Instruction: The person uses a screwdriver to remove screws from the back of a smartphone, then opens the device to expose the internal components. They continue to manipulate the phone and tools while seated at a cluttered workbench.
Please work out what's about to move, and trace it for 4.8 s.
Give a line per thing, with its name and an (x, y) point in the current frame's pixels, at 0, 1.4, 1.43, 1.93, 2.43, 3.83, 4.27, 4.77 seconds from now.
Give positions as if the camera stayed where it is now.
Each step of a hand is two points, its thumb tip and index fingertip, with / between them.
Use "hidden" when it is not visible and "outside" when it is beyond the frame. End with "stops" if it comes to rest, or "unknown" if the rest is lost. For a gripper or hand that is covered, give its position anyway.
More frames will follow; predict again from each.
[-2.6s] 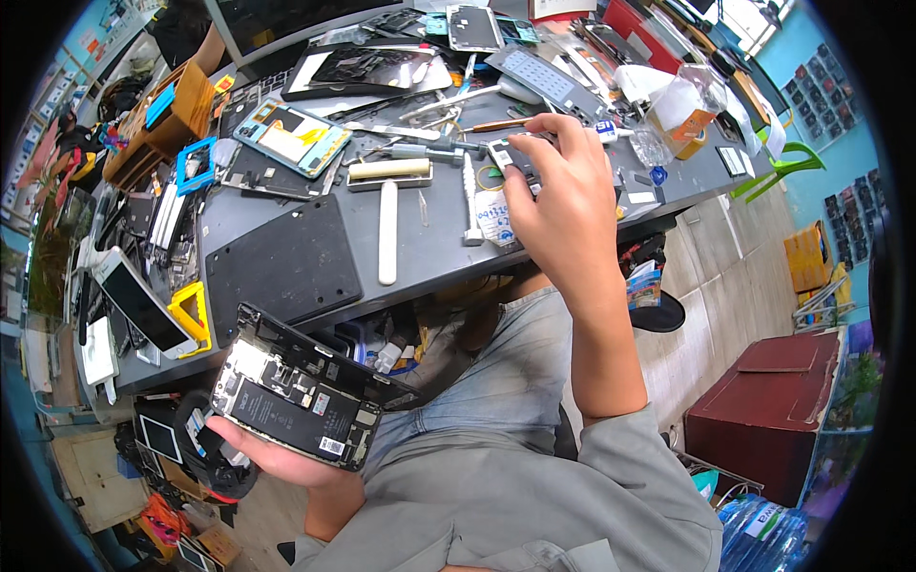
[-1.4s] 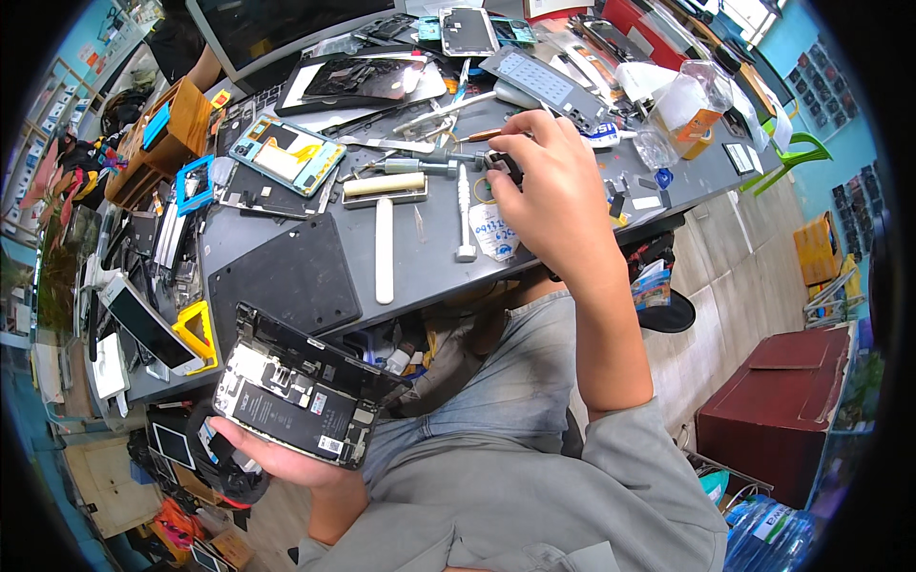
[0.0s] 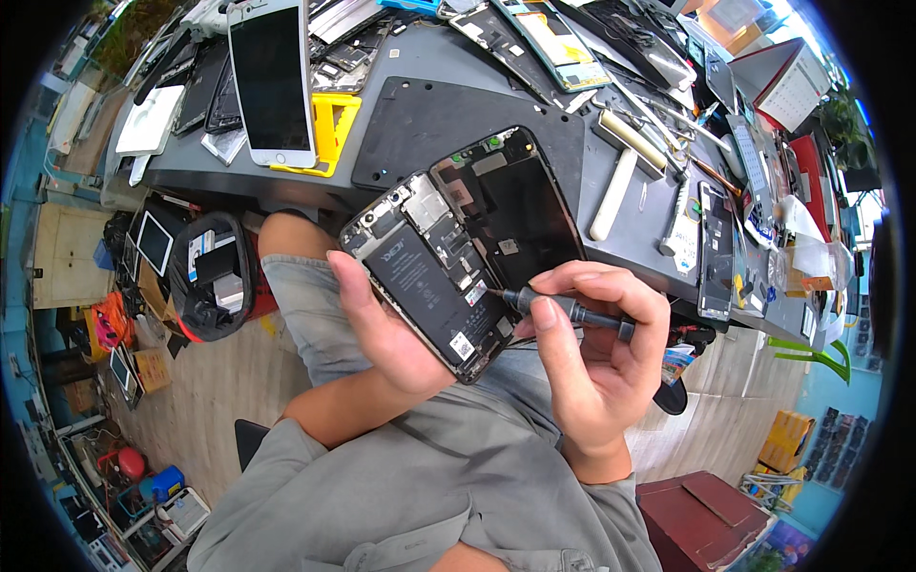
dark gray precision screwdriver: (567, 309) (560, 305) (560, 302) (561, 306) (579, 330) (585, 364) (583, 362) (571, 384)
left hand: (303, 250)/(442, 181) (302, 247)/(460, 173) (302, 248)/(459, 173) (307, 247)/(445, 177) (309, 245)/(430, 177) (309, 250)/(418, 183) (310, 248)/(414, 179) (311, 244)/(424, 179)
right hand: (527, 313)/(584, 274) (516, 315)/(544, 276) (511, 316)/(543, 276) (527, 318)/(555, 267) (550, 345)/(588, 308) (561, 369)/(589, 352) (558, 368)/(588, 354) (550, 381)/(531, 336)

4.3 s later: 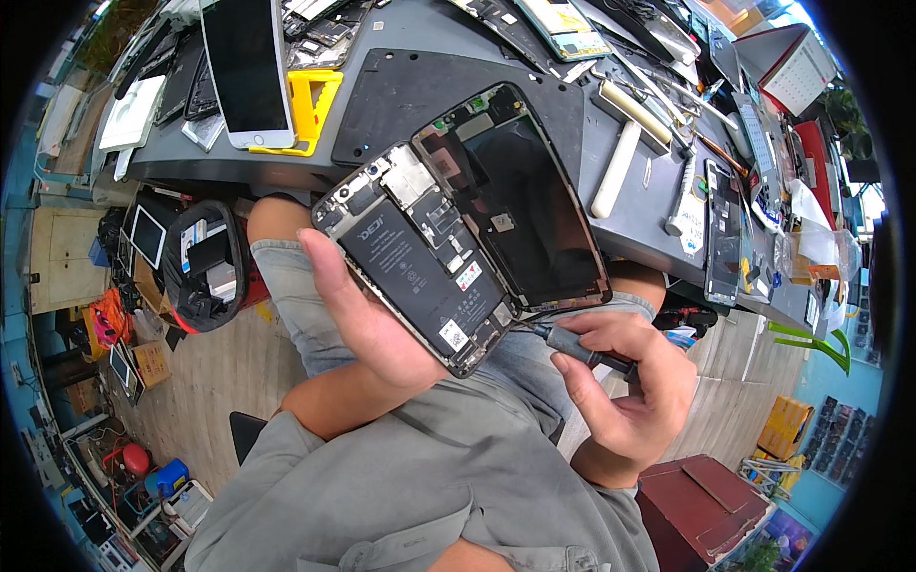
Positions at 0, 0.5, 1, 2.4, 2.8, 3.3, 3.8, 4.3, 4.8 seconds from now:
dark gray precision screwdriver: (584, 349) (571, 372) (573, 384) (590, 325) (669, 275) (686, 154) (685, 155) (683, 154) hidden
left hand: (288, 232)/(397, 154) (289, 228)/(408, 153) (289, 226)/(403, 153) (291, 232)/(418, 154) (293, 233)/(407, 151) stops
right hand: (557, 355)/(589, 341) (549, 368)/(528, 320) (548, 369)/(516, 321) (556, 342)/(590, 300) (644, 295)/(673, 253) (671, 152)/(692, 130) stops

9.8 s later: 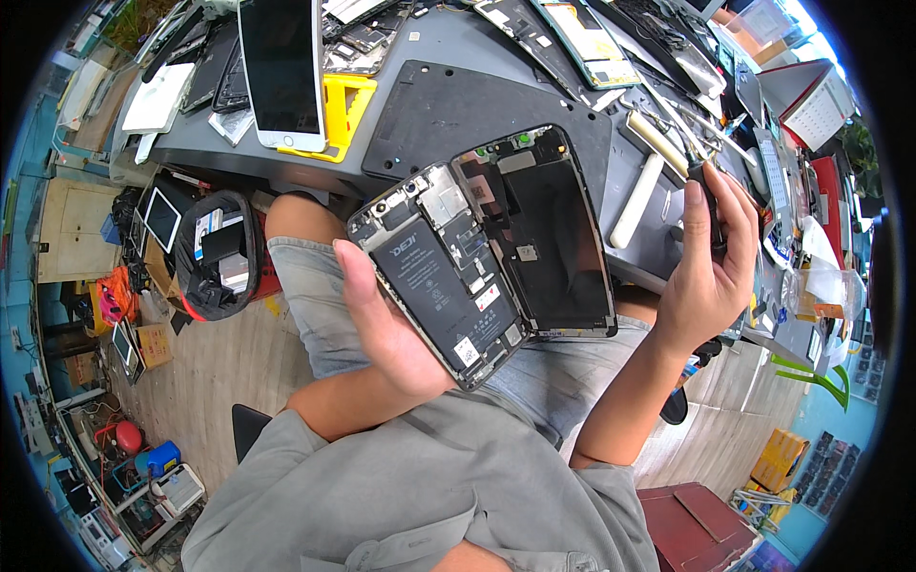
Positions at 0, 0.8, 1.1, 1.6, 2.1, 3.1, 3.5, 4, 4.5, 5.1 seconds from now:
dark gray precision screwdriver: (706, 192) (704, 190) (705, 192) (705, 192) (704, 192) (704, 191) (703, 191) (703, 191) (703, 192) (673, 306)
right hand: (689, 189)/(706, 168) (688, 188)/(705, 167) (688, 190)/(706, 168) (688, 188)/(706, 167) (688, 190)/(706, 169) (687, 189)/(705, 167) (687, 189)/(705, 167) (686, 189)/(705, 167) (687, 189)/(704, 169) (650, 330)/(687, 305)

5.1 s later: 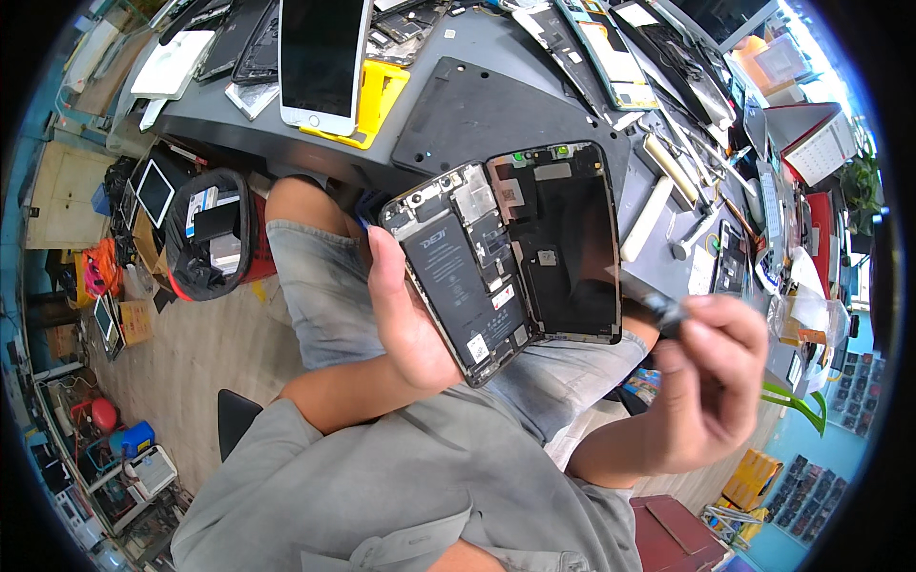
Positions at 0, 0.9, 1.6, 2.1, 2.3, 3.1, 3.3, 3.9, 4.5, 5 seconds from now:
dark gray precision screwdriver: (678, 319) (561, 318) (562, 318) (565, 318) (570, 321) (564, 327) (582, 363) (589, 389) (584, 395) (576, 380)
left hand: (336, 224)/(481, 169) (338, 217)/(498, 169) (337, 215)/(502, 166) (341, 215)/(494, 167) (341, 213)/(495, 167) (340, 208)/(488, 164) (340, 206)/(478, 163) (332, 198)/(479, 167) (332, 199)/(480, 166) (325, 204)/(476, 168)
right hand: (655, 340)/(693, 318) (549, 333)/(562, 312) (532, 320)/(551, 289) (542, 327)/(548, 272) (541, 332)/(549, 281) (554, 339)/(558, 305) (571, 369)/(579, 340) (570, 395)/(581, 367) (566, 399)/(574, 369) (565, 408)/(535, 357)

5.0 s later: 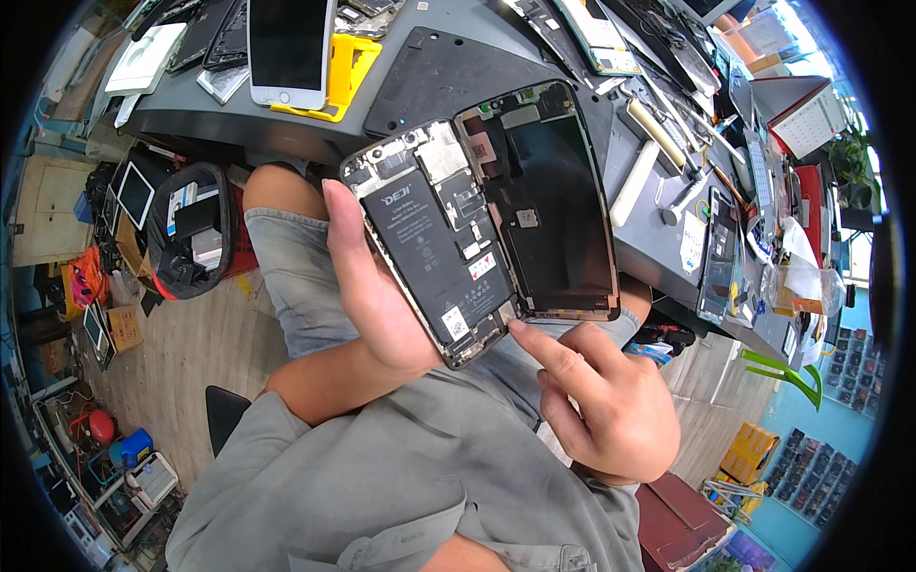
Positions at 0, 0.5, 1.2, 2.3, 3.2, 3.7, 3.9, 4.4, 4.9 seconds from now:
opened smartphone with hinged screen: (484, 223) (483, 225) (484, 229) (472, 244) stops
dark gray precision screwdriver: (570, 353) (559, 333) (526, 327) (607, 250) (537, 265) (550, 260) (548, 260) (550, 266) (569, 336)
left hand: (297, 181)/(452, 134) (312, 187)/(462, 134) (308, 203)/(455, 145) (321, 201)/(469, 156) (320, 197)/(474, 159) (319, 203)/(462, 157) (320, 202)/(464, 156) (322, 199)/(467, 153) (317, 194)/(457, 149)
right hand: (559, 384)/(524, 331) (518, 309)/(524, 279) (501, 292)/(502, 260) (597, 279)/(595, 179) (526, 275)/(534, 262) (494, 256)/(519, 227) (509, 273)/(521, 235) (517, 285)/(531, 237) (556, 344)/(568, 315)

